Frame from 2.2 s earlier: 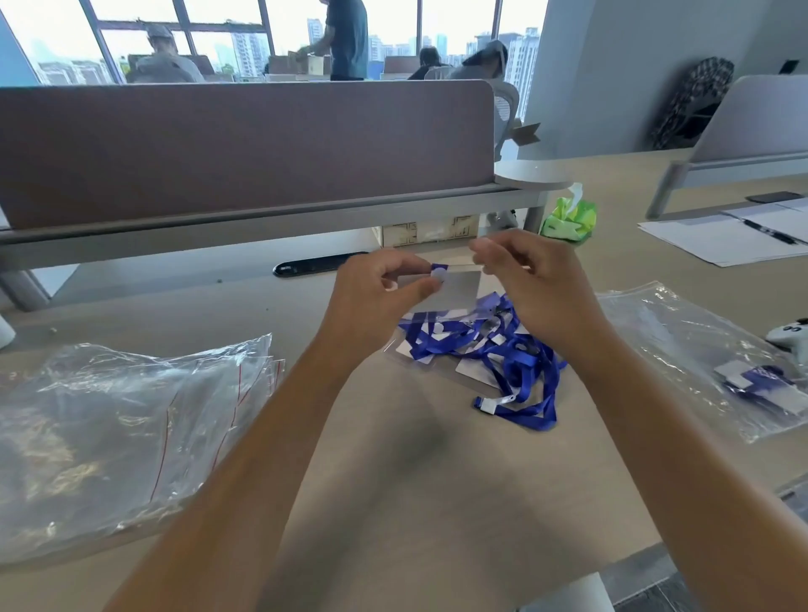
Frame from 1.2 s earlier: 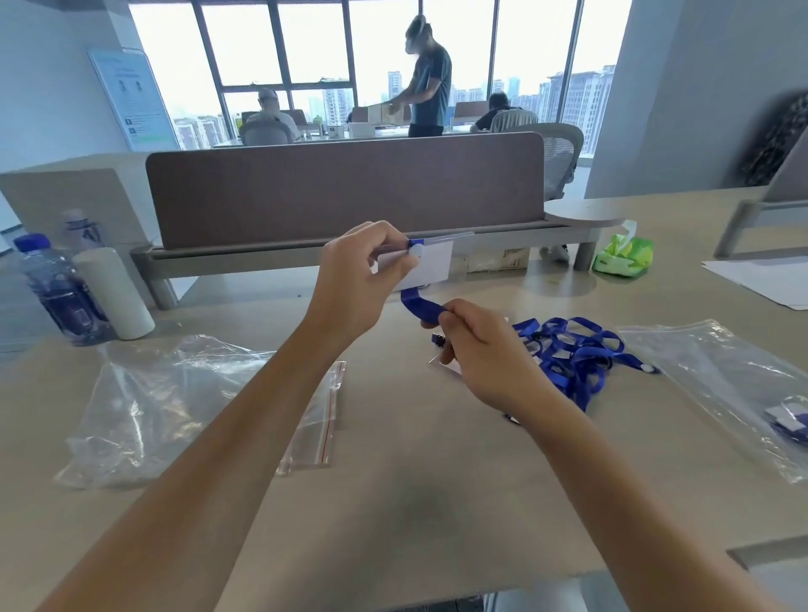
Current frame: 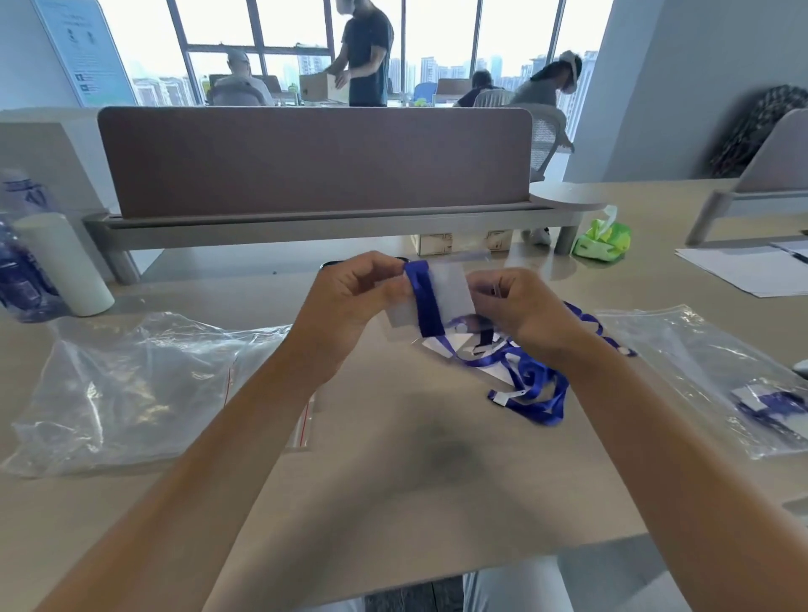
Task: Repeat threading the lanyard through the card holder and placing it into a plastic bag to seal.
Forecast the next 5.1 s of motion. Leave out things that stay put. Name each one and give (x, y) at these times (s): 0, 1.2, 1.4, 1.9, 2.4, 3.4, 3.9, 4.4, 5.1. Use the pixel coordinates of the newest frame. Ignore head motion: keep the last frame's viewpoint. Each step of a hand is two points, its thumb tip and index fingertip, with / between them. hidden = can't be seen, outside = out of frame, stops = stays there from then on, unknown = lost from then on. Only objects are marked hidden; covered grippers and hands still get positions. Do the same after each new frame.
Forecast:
clear card holder with blue lanyard attached: (433, 298) (427, 311) (431, 317) (441, 333) (437, 346) (393, 351) (331, 351) (321, 351) (297, 356)
left hand: (404, 280)/(413, 274) (420, 297)/(411, 293) (422, 300)/(415, 302) (427, 326)/(431, 325) (424, 333)/(428, 323) (379, 338)/(370, 328) (265, 365)/(251, 337) (282, 360)/(256, 370) (265, 362)/(267, 372)
right hand: (458, 297)/(444, 303) (452, 330)/(443, 304) (456, 313)/(447, 304) (462, 298)/(448, 289) (448, 309)/(454, 308) (399, 340)/(397, 328) (338, 331)/(341, 328) (328, 325)/(333, 324) (310, 331)/(313, 338)

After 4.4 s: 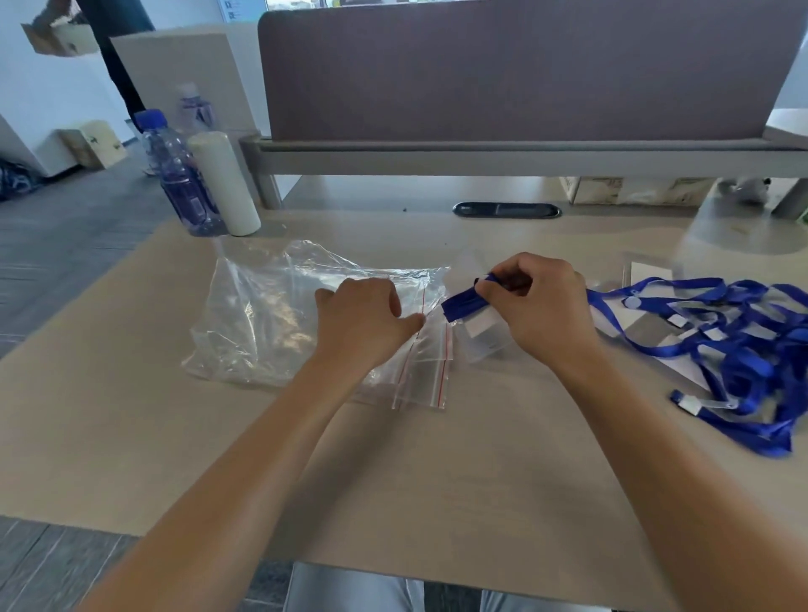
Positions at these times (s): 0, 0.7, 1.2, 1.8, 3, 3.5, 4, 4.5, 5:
clear card holder with blue lanyard attached: (470, 307) (445, 309) (430, 324) (404, 353) (454, 328) (540, 319) (590, 268) (706, 352) (792, 377)
clear zip bag with red seal: (328, 328) (329, 330) (321, 336) (332, 335) (426, 310) (545, 235) (669, 179) outside outside
left hand: (423, 310)/(395, 315) (410, 310)/(409, 320) (416, 313)/(422, 321) (424, 293)/(432, 295) (444, 197)/(450, 197) (494, 86)/(500, 80) (676, 22)/(683, 7) outside outside
right hand: (481, 279)/(488, 278) (463, 283)/(465, 292) (437, 307)/(437, 319) (421, 379)/(428, 382) (539, 295)/(534, 290) (702, 138)/(708, 119) (755, 25)/outside outside outside

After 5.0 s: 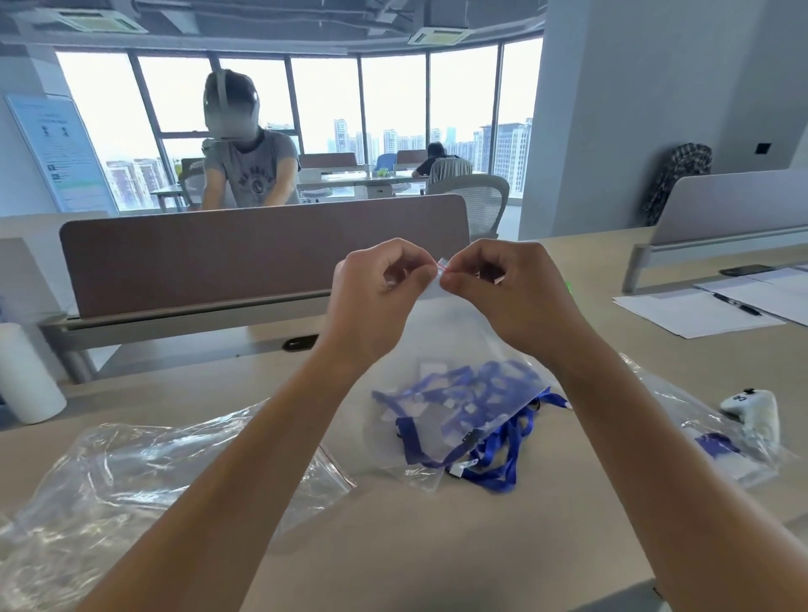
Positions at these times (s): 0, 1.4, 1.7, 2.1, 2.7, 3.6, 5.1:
clear card holder with blue lanyard attached: (427, 444) (434, 457) (439, 453) (452, 442) (468, 433) (741, 470) (684, 429)
clear zip bag with red seal: (442, 376) (440, 390) (441, 382) (449, 366) (459, 359) (689, 372) (643, 409)
left hand: (427, 268)/(433, 270) (436, 285)/(438, 291) (430, 272)/(432, 276) (420, 260)/(421, 262) (432, 244)/(434, 245) (650, 282)/(656, 284) (478, 374)/(473, 367)
right hand: (444, 276)/(447, 279) (484, 318)/(487, 322) (507, 324)/(512, 328) (541, 326)/(548, 331) (578, 317)/(583, 325) outside (528, 373)/(528, 372)

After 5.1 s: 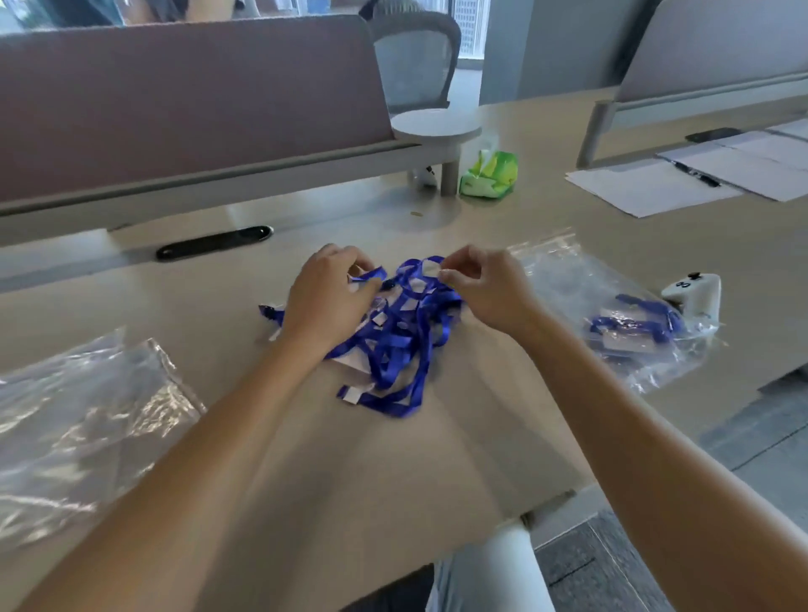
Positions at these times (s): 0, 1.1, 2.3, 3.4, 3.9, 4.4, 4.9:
clear card holder with white card: (288, 328) (288, 337) (282, 326) (221, 297) (191, 289) (189, 278) (118, 246)
blue lanyard with clip: (366, 280) (312, 312) (312, 312) (309, 317) (323, 335) (310, 319) (294, 259)
tangled bunch of blue lanyards: (401, 331) (399, 322) (399, 322) (399, 322) (399, 322) (399, 322) (346, 366)
left hand: (377, 278)/(373, 270) (299, 354)/(285, 324) (276, 343)/(268, 340) (190, 313)/(191, 309) (165, 312)/(163, 304) (157, 303)/(155, 293) (74, 259)/(73, 248)
right hand: (442, 273)/(444, 272) (339, 340)/(340, 335) (331, 323)/(335, 322) (314, 352)/(329, 357) (277, 304)/(284, 291) (282, 271)/(284, 266) (243, 173)/(241, 190)

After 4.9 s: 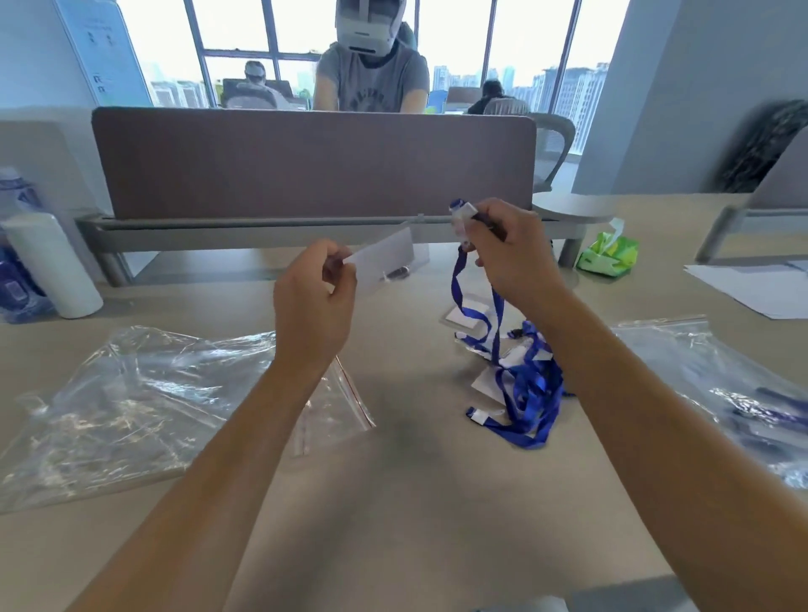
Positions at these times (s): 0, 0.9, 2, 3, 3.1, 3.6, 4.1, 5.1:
clear card holder with white card: (384, 259) (383, 245) (389, 261) (422, 277) (421, 276) (394, 241) (373, 233) (437, 331)
blue lanyard with clip: (477, 293) (448, 260) (376, 346) (393, 357) (394, 355) (379, 343) (399, 302) (427, 328)
tangled bunch of blue lanyards: (528, 385) (524, 391) (559, 421) stops
left hand: (347, 263)/(348, 255) (332, 233)/(336, 232) (349, 243)/(356, 239) (418, 257)/(408, 251) (415, 259)/(407, 251) (376, 227)/(374, 226) (351, 221)/(344, 218) (426, 311)/(434, 301)
right hand: (471, 222)/(463, 234) (436, 100)/(414, 102) (393, 215)/(375, 232) (419, 258)/(421, 245) (420, 255)/(420, 244) (411, 302)/(417, 288) (403, 300)/(391, 319) (438, 275)/(434, 276)

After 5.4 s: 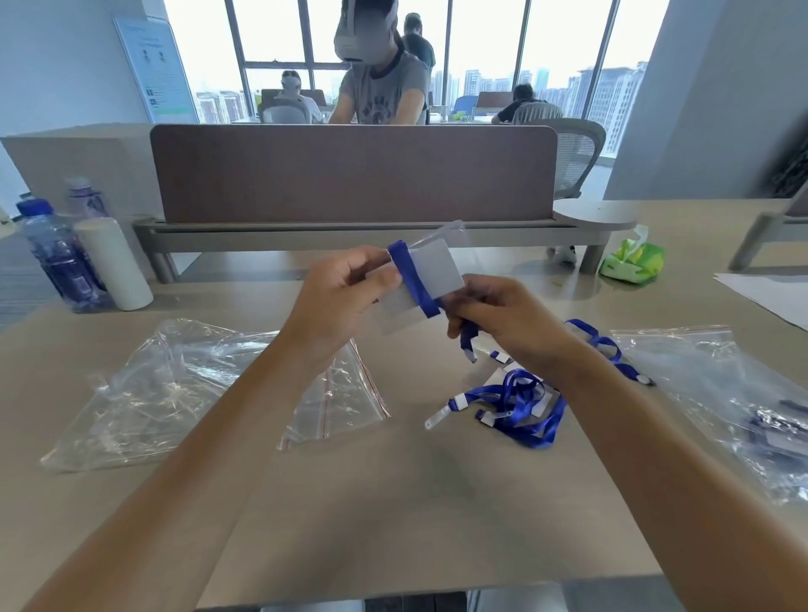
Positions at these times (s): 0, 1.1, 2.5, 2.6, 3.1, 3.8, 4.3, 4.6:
clear card holder with white card: (420, 278) (432, 319) (405, 358) (404, 361) (387, 369) (390, 352) (361, 343) (391, 341)
blue lanyard with clip: (417, 283) (427, 321) (401, 356) (400, 358) (385, 368) (387, 353) (357, 343) (389, 341)
left hand: (389, 271)/(404, 262) (422, 306)/(420, 307) (394, 340)/(390, 333) (394, 341)/(390, 336) (385, 350)/(372, 345) (330, 380)/(319, 350) (292, 395)/(279, 370) (356, 367)/(329, 366)
right hand: (455, 302)/(444, 310) (452, 302)/(447, 298) (407, 339)/(403, 332) (407, 342)/(400, 331) (394, 353)/(390, 344) (395, 335)/(397, 332) (371, 325)/(373, 322) (401, 324)/(405, 321)

